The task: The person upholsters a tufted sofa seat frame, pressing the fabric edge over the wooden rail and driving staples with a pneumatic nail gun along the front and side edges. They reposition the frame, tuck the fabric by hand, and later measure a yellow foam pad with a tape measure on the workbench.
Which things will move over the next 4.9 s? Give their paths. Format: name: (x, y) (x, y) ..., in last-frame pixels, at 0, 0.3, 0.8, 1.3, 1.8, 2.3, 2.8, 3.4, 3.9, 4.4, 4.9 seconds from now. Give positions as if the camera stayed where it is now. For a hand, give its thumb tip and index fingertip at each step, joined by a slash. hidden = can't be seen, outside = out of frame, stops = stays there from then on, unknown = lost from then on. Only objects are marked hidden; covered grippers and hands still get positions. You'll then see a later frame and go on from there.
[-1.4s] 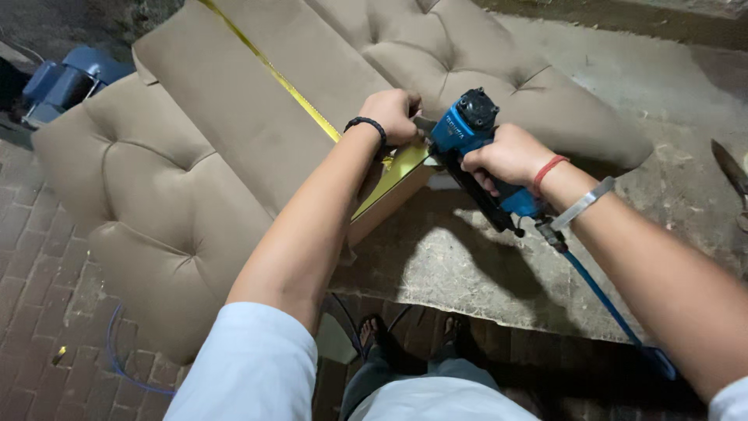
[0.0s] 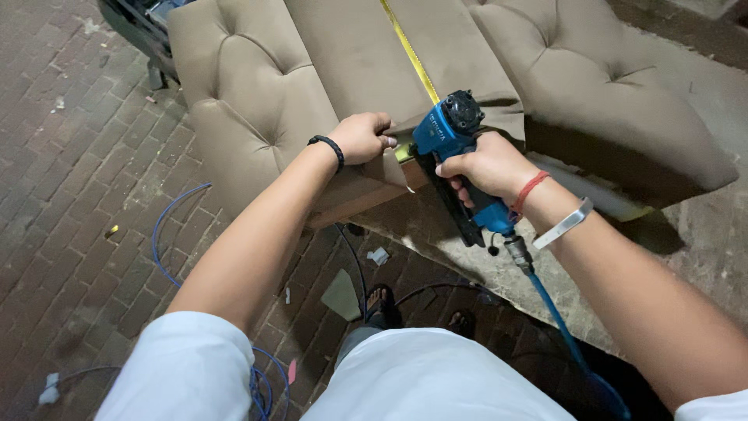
blue pneumatic staple gun: (463, 166) (451, 171) (438, 179) (472, 220) (529, 232) (531, 230) (531, 230) (486, 223) (457, 208) (506, 233) (545, 250)
left hand: (394, 142)/(390, 134) (399, 147)/(399, 146) (400, 155)/(401, 152) (399, 155)/(392, 156) (415, 81)/(409, 59) (444, 127)/(456, 85) (438, 158)/(459, 99) (436, 152)/(461, 98) (436, 151)/(462, 101) (458, 133)/(469, 97) (504, 119)/(522, 87)
right hand: (440, 172)/(445, 173) (431, 178)/(439, 182) (418, 189)/(429, 195) (446, 223)/(459, 229) (491, 223)/(504, 202) (438, 152)/(426, 171) (446, 185)/(446, 181) (462, 225)/(465, 223) (432, 208)/(433, 207) (488, 244)/(509, 227) (482, 143)/(489, 143)

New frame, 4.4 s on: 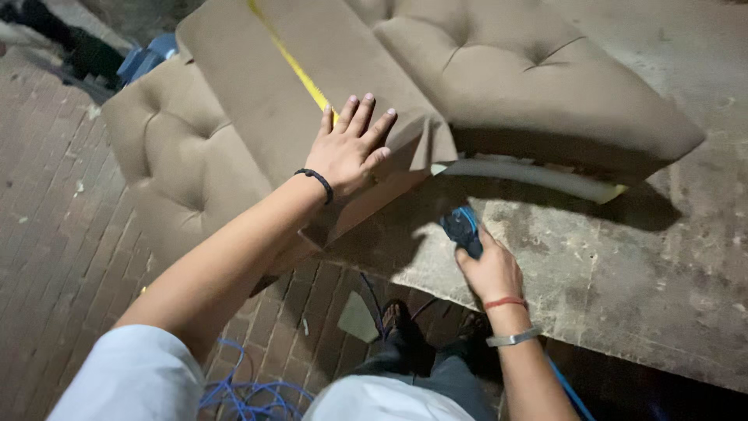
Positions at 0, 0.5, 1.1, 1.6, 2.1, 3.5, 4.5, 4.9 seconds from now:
blue pneumatic staple gun: (470, 240) (517, 250) (517, 250) (517, 250) (503, 241) (446, 206) (409, 213) (451, 220)
left hand: (386, 152)/(391, 111) (435, 125)/(447, 86) (437, 144)/(440, 79) (434, 133)/(439, 69) (424, 119)/(440, 65) (403, 162)/(420, 108) (349, 141)/(339, 99) (292, 160)/(283, 123)
right hand: (459, 254)/(479, 231) (422, 152)/(435, 149) (434, 153)/(427, 142) (426, 161)/(424, 166) (481, 249)/(510, 226) (426, 200)/(423, 196) (393, 215)/(404, 213) (427, 228)/(453, 200)

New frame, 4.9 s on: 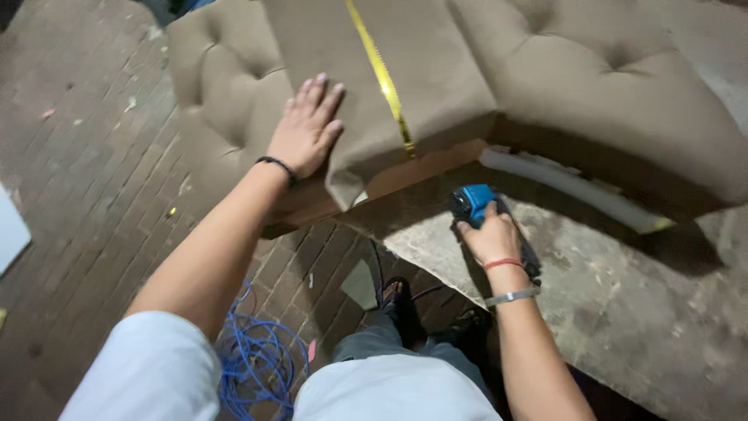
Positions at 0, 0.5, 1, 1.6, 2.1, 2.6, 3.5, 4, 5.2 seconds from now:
blue pneumatic staple gun: (486, 222) (483, 234) (483, 234) (491, 231) (385, 232) (366, 240) (404, 227) (396, 231) (459, 226)
left hand: (340, 125)/(339, 86) (349, 125)/(344, 81) (352, 192)/(354, 118) (341, 150)/(355, 110) (350, 179)/(357, 117) (330, 194)/(361, 128) (381, 187)/(415, 124) (332, 132)/(361, 121) (345, 147)/(365, 122)
right hand: (457, 224)/(491, 201) (346, 186)/(338, 196) (350, 187)/(342, 188) (468, 229)/(509, 203) (378, 230)/(389, 221) (360, 238)/(370, 233) (397, 221)/(408, 219) (390, 229)/(400, 223) (451, 212)/(446, 207)

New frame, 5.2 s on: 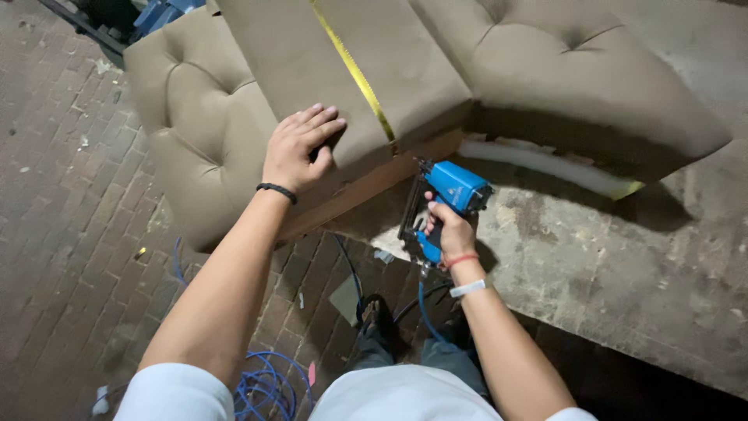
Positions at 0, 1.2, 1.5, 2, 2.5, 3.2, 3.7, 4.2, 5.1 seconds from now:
blue pneumatic staple gun: (444, 210) (729, 288) (702, 234) stops
beige tufted sofa frame with gold trim: (351, 68) (351, 68) (349, 46) (346, 46) (347, 64) (327, 109) (324, 68) (339, 66) (428, 130)
left hand: (323, 150)/(340, 122) (374, 183)/(341, 125) (380, 188)/(347, 123) (373, 183)/(340, 115) (406, 279)/(383, 247) (475, 303)/(437, 245) (426, 246)/(417, 206) (381, 270)/(367, 228) (287, 272)/(251, 278)
right hand: (433, 202)/(427, 198) (685, 282)/(726, 250) (660, 118)/(679, 99) (618, 79)/(650, 85) (529, 255)/(573, 227) (475, 154)/(492, 111) (447, 37)/(459, 37) (484, 68)/(509, 56) (412, 375)/(445, 290)

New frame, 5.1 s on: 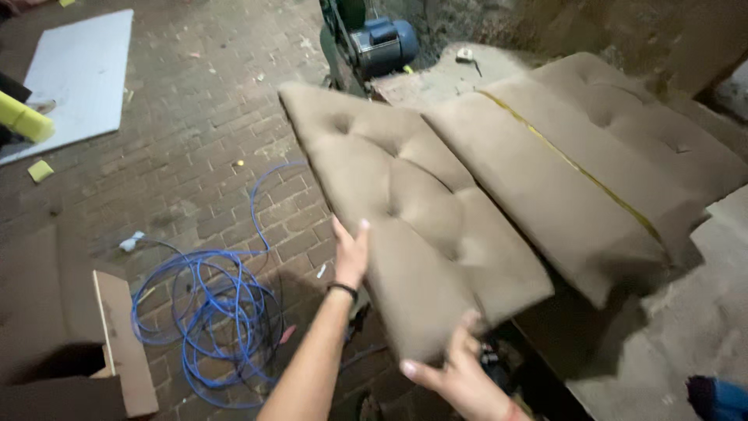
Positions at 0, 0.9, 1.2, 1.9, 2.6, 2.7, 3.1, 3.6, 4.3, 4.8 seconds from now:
blue pneumatic staple gun: (722, 400) (722, 400) (722, 400) (722, 400) (722, 400) (722, 400) (722, 400) (722, 400) outside (645, 340)
beige tufted sofa frame with gold trim: (561, 164) (539, 160) (531, 163) (541, 167) stops
left hand: (363, 220)/(332, 209) (300, 267)/(297, 254) (291, 199)/(289, 190) (463, 229)/(472, 224) (519, 268)/(493, 234) (512, 260)/(488, 234) (519, 260)/(511, 238) (521, 274)/(512, 243) (535, 266)/(500, 230) (547, 272)/(514, 237)
right hand: (409, 364)/(477, 320) (516, 219)/(533, 179) (496, 202)/(509, 184) (574, 254)/(549, 226) (526, 252)/(530, 237) (525, 253)/(525, 233) (522, 263)/(532, 230) (546, 276)/(569, 251) outside (609, 341)/(619, 341)

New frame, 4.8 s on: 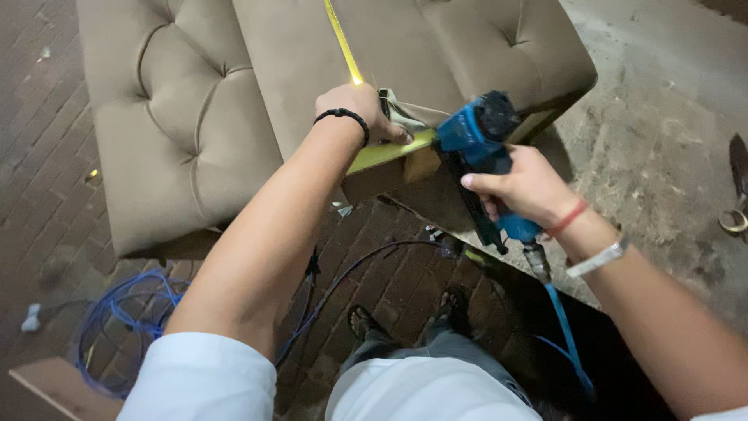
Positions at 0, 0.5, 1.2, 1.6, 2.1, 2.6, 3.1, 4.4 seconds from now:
blue pneumatic staple gun: (493, 170) (494, 173) (494, 178) (488, 182) (475, 174) (392, 203) (365, 193) (494, 222)
left hand: (405, 146)/(367, 125) (419, 153)/(390, 133) (422, 158)/(402, 140) (422, 150)/(403, 139) (387, 171)/(366, 134) (337, 158)/(331, 142) (349, 158)/(346, 140) (346, 172)/(326, 145)
right hand: (468, 184)/(477, 180) (478, 186)/(487, 190) (482, 197)/(476, 188) (474, 199)/(465, 189) (465, 184)/(462, 177) (388, 210)/(383, 201) (373, 206)/(369, 201) (481, 231)/(486, 212)

